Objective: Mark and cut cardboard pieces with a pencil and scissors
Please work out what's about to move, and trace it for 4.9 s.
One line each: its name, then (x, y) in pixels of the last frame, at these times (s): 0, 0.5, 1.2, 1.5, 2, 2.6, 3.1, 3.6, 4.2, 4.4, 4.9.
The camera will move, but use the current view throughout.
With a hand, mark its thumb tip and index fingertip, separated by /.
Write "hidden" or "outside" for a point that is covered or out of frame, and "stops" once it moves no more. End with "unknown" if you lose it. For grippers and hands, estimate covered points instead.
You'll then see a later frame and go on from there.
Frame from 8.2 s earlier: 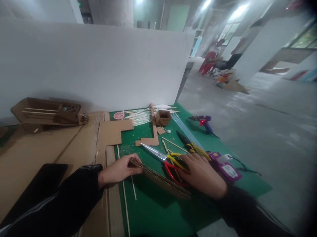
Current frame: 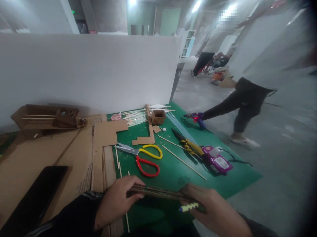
stack of rectangular cardboard pieces: (161, 194) (167, 193) (166, 191) (161, 204) (158, 207) (162, 190) (163, 189) (164, 186) (165, 184) stops
yellow patterned pencil: (190, 207) (199, 204) (192, 199) (193, 212) (173, 198) (182, 191) (186, 194) (194, 193) (194, 190) stops
left hand: (143, 194)/(144, 188) (152, 197)/(153, 191) (149, 193)/(148, 188) (141, 194)/(142, 178) (138, 191)/(139, 173) (142, 189)/(142, 186) (143, 190)/(147, 184) (143, 188)/(146, 180) stops
right hand: (189, 203)/(185, 204) (194, 197)/(189, 197) (190, 194)/(185, 193) (185, 213)/(189, 219) (181, 212)/(177, 204) (183, 192)/(182, 192) (185, 193)/(181, 190) (184, 188)/(183, 186) (189, 187)/(183, 182) stops

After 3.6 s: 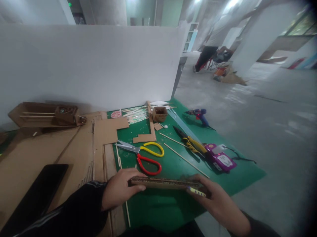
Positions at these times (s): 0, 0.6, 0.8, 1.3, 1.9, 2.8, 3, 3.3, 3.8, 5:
stack of rectangular cardboard pieces: (166, 184) (167, 182) (167, 181) (167, 181) (167, 184) (168, 199) (168, 199) (168, 198) (168, 198) (157, 192)
yellow patterned pencil: (197, 192) (197, 189) (199, 188) (198, 187) (202, 186) (199, 188) (199, 188) (199, 187) (195, 185) (158, 158)
left hand: (145, 186)/(148, 179) (147, 186)/(150, 178) (147, 186)/(150, 178) (147, 185)/(149, 178) (146, 186)/(146, 177) (145, 197)/(145, 183) (144, 195)/(145, 183) (145, 193)/(146, 182) (146, 194)/(149, 183) (146, 193)/(148, 191)
right hand: (187, 187)/(185, 184) (191, 186)/(185, 180) (191, 185)/(185, 179) (191, 184)/(185, 179) (191, 184)/(190, 184) (193, 194)/(190, 179) (192, 194)/(189, 179) (191, 194)/(188, 181) (191, 191)/(189, 179) (135, 163)/(147, 168)

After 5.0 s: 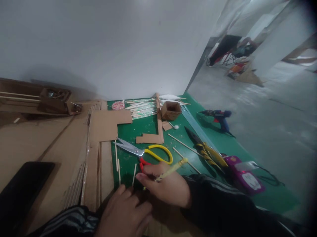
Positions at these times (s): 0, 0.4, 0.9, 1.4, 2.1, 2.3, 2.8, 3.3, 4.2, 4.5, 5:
stack of rectangular cardboard pieces: (162, 213) (163, 215) (164, 218) (165, 217) (165, 218) (165, 218) (167, 218) (160, 206) (138, 189) (133, 192) (154, 193)
yellow patterned pencil: (168, 172) (163, 176) (164, 178) (183, 185) (194, 189) (181, 186) (204, 219) (194, 234) outside (143, 232) (170, 225)
left hand: (147, 212)/(150, 210) (145, 213)/(150, 211) (141, 212)/(147, 212) (142, 211)/(146, 216) (140, 211)/(145, 216) (142, 212)/(148, 215) (143, 211)/(149, 215) (140, 214)/(149, 191) (125, 168)/(137, 156) (131, 177)/(140, 169) (123, 162)/(133, 159)
right hand: (138, 175)/(153, 185) (133, 179)/(146, 187) (137, 180)/(149, 189) (152, 183)/(167, 193) (155, 182)/(169, 194) (146, 183)/(161, 193) outside/(174, 199) (184, 232)/(180, 209) outside/(159, 204) (141, 213)/(127, 205) (159, 194)/(152, 191)

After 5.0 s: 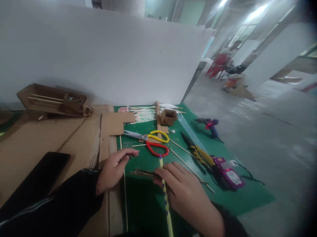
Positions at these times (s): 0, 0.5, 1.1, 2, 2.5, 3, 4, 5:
stack of rectangular cardboard pieces: (155, 176) (159, 174) (157, 173) (158, 178) (160, 178) (164, 178) (165, 180) (163, 182)
yellow patterned pencil: (166, 197) (187, 200) (189, 200) (190, 203) (202, 203) (224, 206) (219, 209) (216, 207)
left hand: (130, 154)/(138, 153) (140, 173)/(143, 168) (140, 171)/(143, 165) (139, 181)/(153, 179) (141, 177)/(144, 172) (141, 177)/(143, 172) (142, 179)/(145, 176) (138, 183)/(149, 180)
right hand: (158, 177)/(153, 175) (170, 179)/(168, 172) (171, 176)/(168, 175) (179, 183)/(172, 179) (179, 181)/(180, 180) (186, 184)/(187, 182) (187, 187)/(188, 187) (190, 182)/(186, 177)

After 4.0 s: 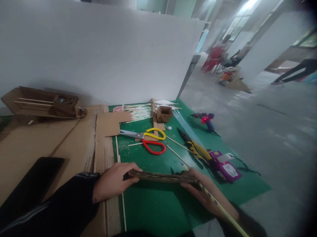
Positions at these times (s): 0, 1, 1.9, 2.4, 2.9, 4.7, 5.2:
stack of rectangular cardboard pieces: (161, 178) (159, 179) (158, 173) (158, 173) (154, 172) (148, 152) (145, 154)
yellow patterned pencil: (215, 202) (212, 201) (205, 196) (207, 138) (140, 140) hidden (178, 157)
left hand: (138, 179)/(141, 175) (134, 182)/(145, 179) (136, 176)/(134, 172) (134, 176)/(137, 173) (134, 175)/(142, 167) (125, 160)/(131, 159) (128, 164)/(133, 163)
right hand: (184, 183)/(184, 183) (187, 178)/(182, 173) (178, 174)/(177, 171) (170, 140)/(161, 161) (126, 148)/(133, 154) unknown

